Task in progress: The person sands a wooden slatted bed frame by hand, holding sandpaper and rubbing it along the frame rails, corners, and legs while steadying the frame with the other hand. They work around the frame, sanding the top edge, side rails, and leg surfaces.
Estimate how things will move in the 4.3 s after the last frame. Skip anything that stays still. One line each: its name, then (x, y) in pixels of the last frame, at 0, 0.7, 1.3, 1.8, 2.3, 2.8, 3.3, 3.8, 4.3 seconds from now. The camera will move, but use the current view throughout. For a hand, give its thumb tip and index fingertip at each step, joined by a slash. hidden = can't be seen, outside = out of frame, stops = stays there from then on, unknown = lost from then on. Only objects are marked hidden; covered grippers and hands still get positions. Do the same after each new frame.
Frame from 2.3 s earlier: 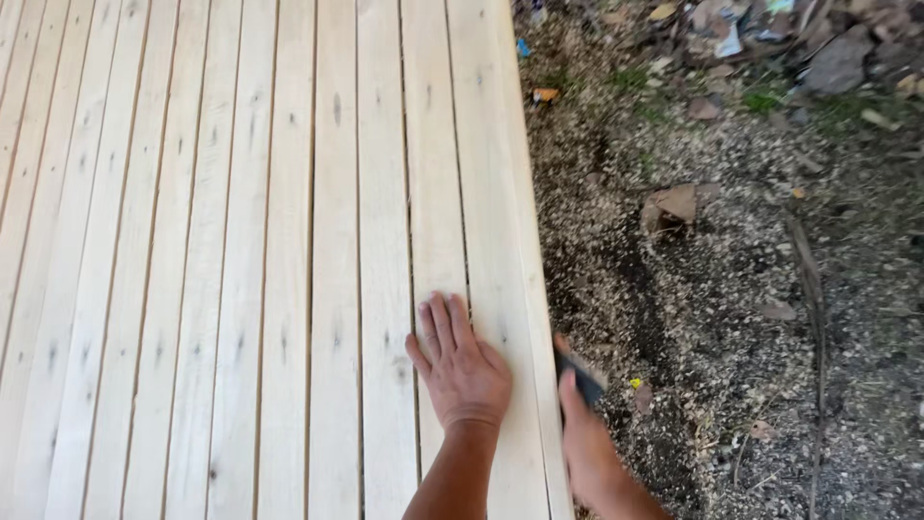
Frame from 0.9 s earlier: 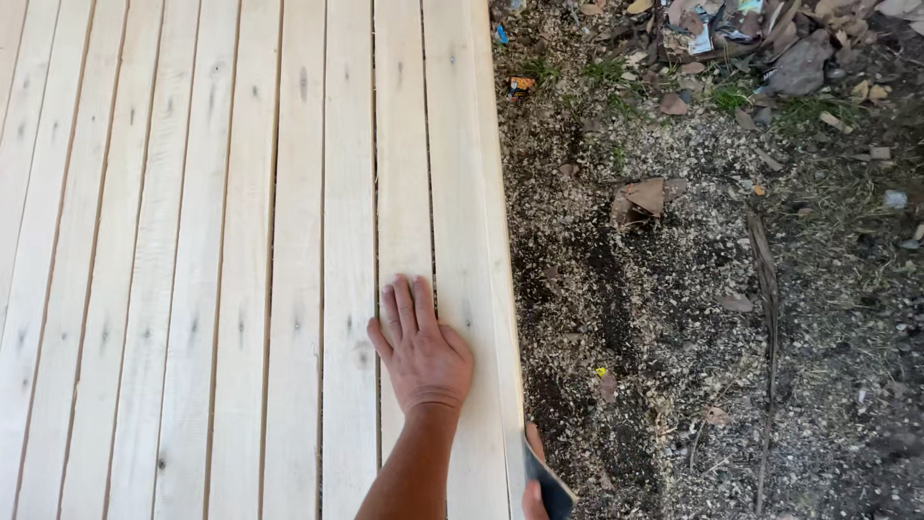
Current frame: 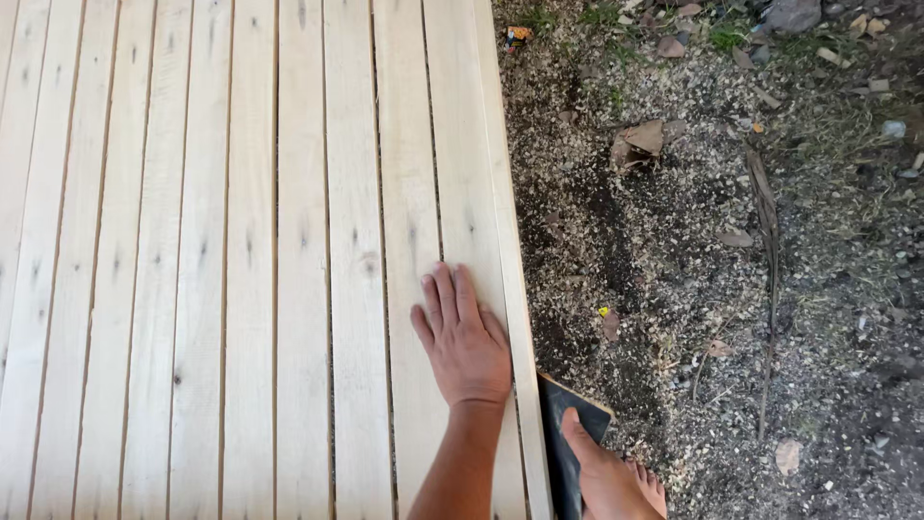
black sandpaper sheet: (569, 422) (568, 434) (570, 434) (580, 482) (586, 471) (592, 446) (584, 398) (585, 404) (562, 415)
right hand: (569, 417)/(570, 408) (543, 426)/(530, 449) (554, 434)/(551, 440) (581, 445)/(607, 437) (573, 448)/(593, 440) (579, 417)/(566, 426) (575, 385)/(562, 389) (569, 382)/(562, 388) (546, 423)/(533, 370)

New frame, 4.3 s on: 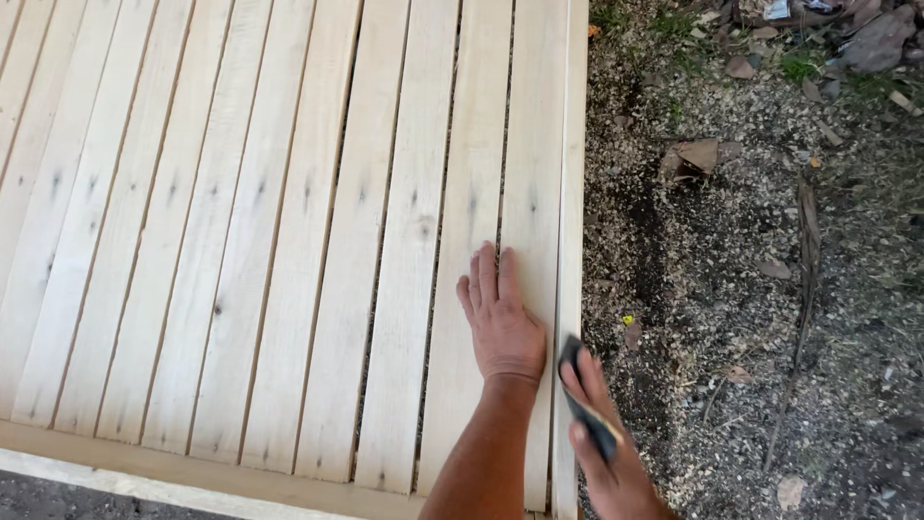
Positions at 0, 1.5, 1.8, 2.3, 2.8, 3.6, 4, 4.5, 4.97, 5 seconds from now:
black sandpaper sheet: (588, 404) (574, 463) (607, 505) (571, 412) (568, 401) (563, 405) (561, 356) (571, 404) stops
left hand: (518, 301)/(507, 250) (466, 349)/(451, 316) (470, 335)/(451, 301) (523, 361)/(522, 325) (518, 329)/(491, 298) (630, 403)/(599, 321) (609, 396)/(574, 332) (541, 406)/(529, 390) (550, 406)/(537, 381) (549, 405)/(537, 380)
right hand: (572, 409)/(563, 357) (582, 510)/(543, 451) (581, 469)/(552, 411) (565, 425)/(545, 394) (552, 411)/(532, 383) (552, 411)/(525, 374) (541, 360)/(520, 336) (566, 418)/(538, 378) stops

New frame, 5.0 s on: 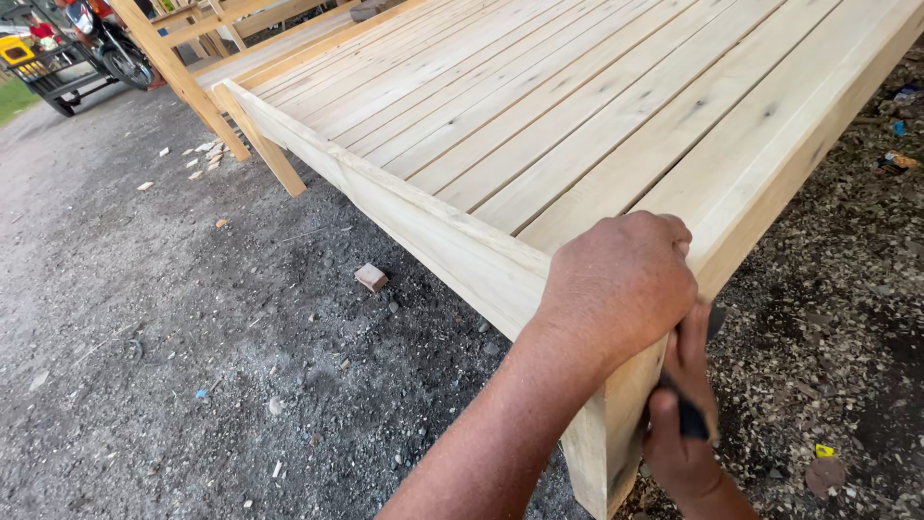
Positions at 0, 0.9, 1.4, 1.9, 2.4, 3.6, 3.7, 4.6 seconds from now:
black sandpaper sheet: (689, 400) (683, 398) (677, 423) (678, 427) (710, 358) (718, 353) (673, 429) (687, 418)
left hand: (680, 280)/(677, 270) (682, 293)/(672, 280) (690, 307)/(677, 280) (684, 280)/(675, 273) (702, 306)/(672, 273) (719, 315)/(674, 273) (701, 338)/(672, 285) (740, 248)/(705, 257)
right hand: (670, 405)/(666, 341) (665, 406)/(669, 349) (666, 405)/(669, 340) (661, 410)/(669, 357) (687, 363)/(694, 317) (702, 349)/(711, 304) (668, 406)/(678, 349) (670, 417)/(664, 353)

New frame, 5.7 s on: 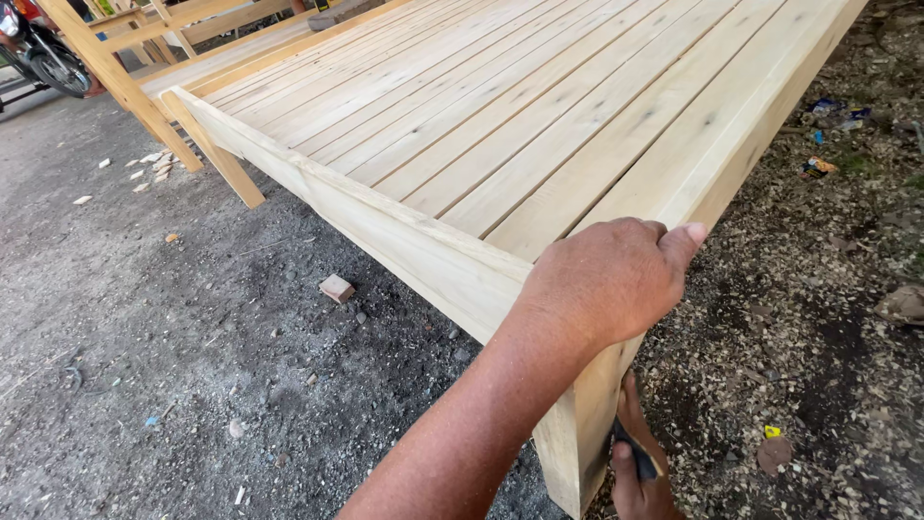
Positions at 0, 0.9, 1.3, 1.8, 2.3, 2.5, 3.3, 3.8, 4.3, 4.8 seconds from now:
black sandpaper sheet: (631, 448) (636, 455) (627, 454) (618, 469) (608, 449) (608, 438) (622, 450) (611, 435) (615, 454) (623, 475)
left hand: (691, 234)/(657, 257) (696, 232)/(653, 266) (688, 236)/(652, 264) (681, 353)/(658, 328) (673, 377)/(640, 345) (653, 366)/(615, 344) (676, 353)/(621, 324) (679, 351)/(625, 321) (691, 341)/(628, 318) (691, 334)/(650, 310)
right hand: (615, 423)/(614, 369) (629, 434)/(623, 390) (603, 419)/(582, 422) (595, 435)/(573, 445) (586, 424)/(565, 431) (587, 410)/(566, 416) (613, 423)/(584, 437) (590, 407)/(566, 417) (604, 419)/(579, 423) (597, 428)/(574, 441)

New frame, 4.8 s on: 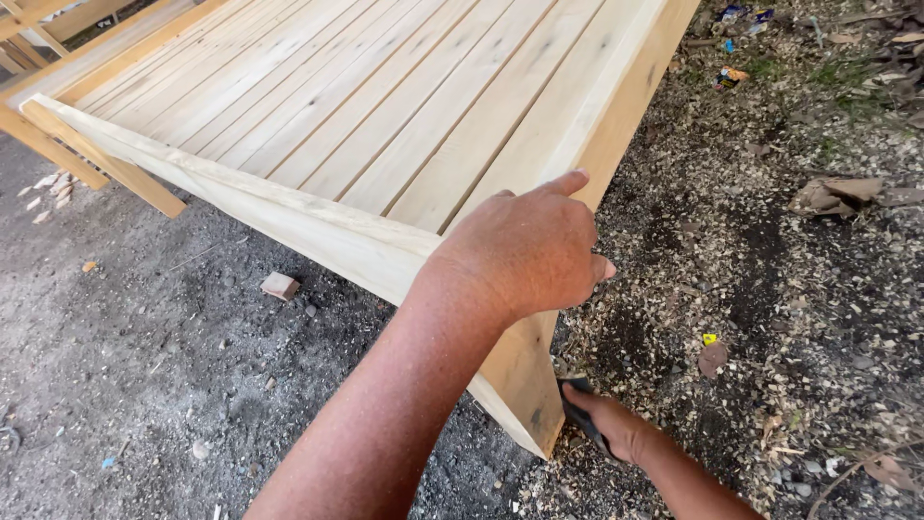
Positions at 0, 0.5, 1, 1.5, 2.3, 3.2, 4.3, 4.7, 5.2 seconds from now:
black sandpaper sheet: (582, 410) (575, 403) (578, 406) (573, 382) (566, 390) (564, 341) (573, 257) (565, 236) (565, 262)
left hand: (605, 275)/(568, 258) (607, 271)/(563, 264) (615, 256)/(571, 260) (624, 227)/(580, 243) (609, 153)/(595, 173) (563, 93)/(561, 117) (502, 75)/(513, 75) (523, 79)/(528, 79) (541, 91)/(545, 85)
right hand: (552, 373)/(535, 389) (550, 371)/(534, 392) (565, 371)/(543, 379) (570, 364)/(536, 367) (550, 380)/(557, 323) (548, 349)/(543, 285) (555, 301)/(553, 294) (557, 276)/(555, 275) (554, 295)/(549, 294)

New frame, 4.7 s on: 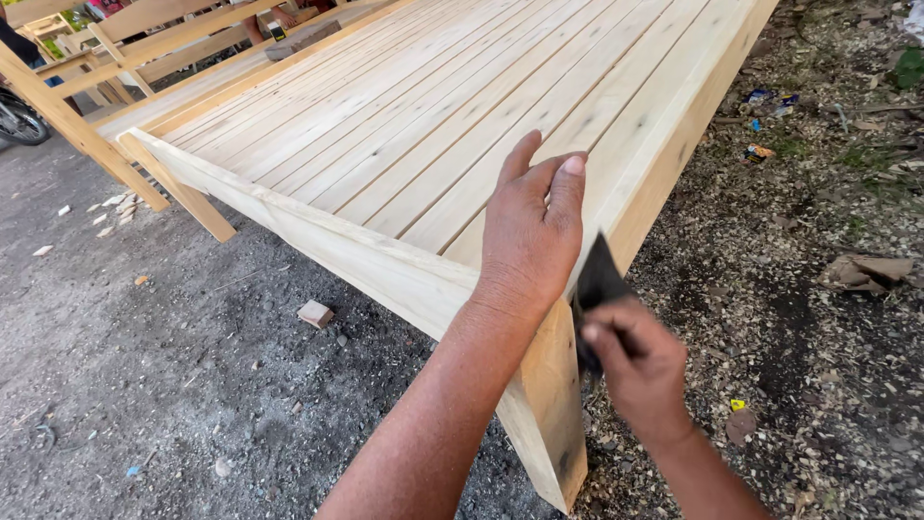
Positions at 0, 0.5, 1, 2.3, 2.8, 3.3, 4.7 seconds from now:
black sandpaper sheet: (599, 296) (598, 320) (599, 325) (597, 324) (600, 350) (599, 366) (598, 385)
left hand: (574, 161)/(576, 159) (589, 172)/(591, 165) (593, 174)/(593, 168) (600, 167)/(591, 196) (601, 166)/(594, 187) (597, 158)/(597, 177) (601, 162)/(603, 174)
right hand: (590, 333)/(589, 332) (586, 351)/(582, 350) (584, 357)/(580, 353) (586, 371)/(585, 369) (585, 388)/(582, 384) (587, 392)/(582, 381) (586, 409)/(586, 406)

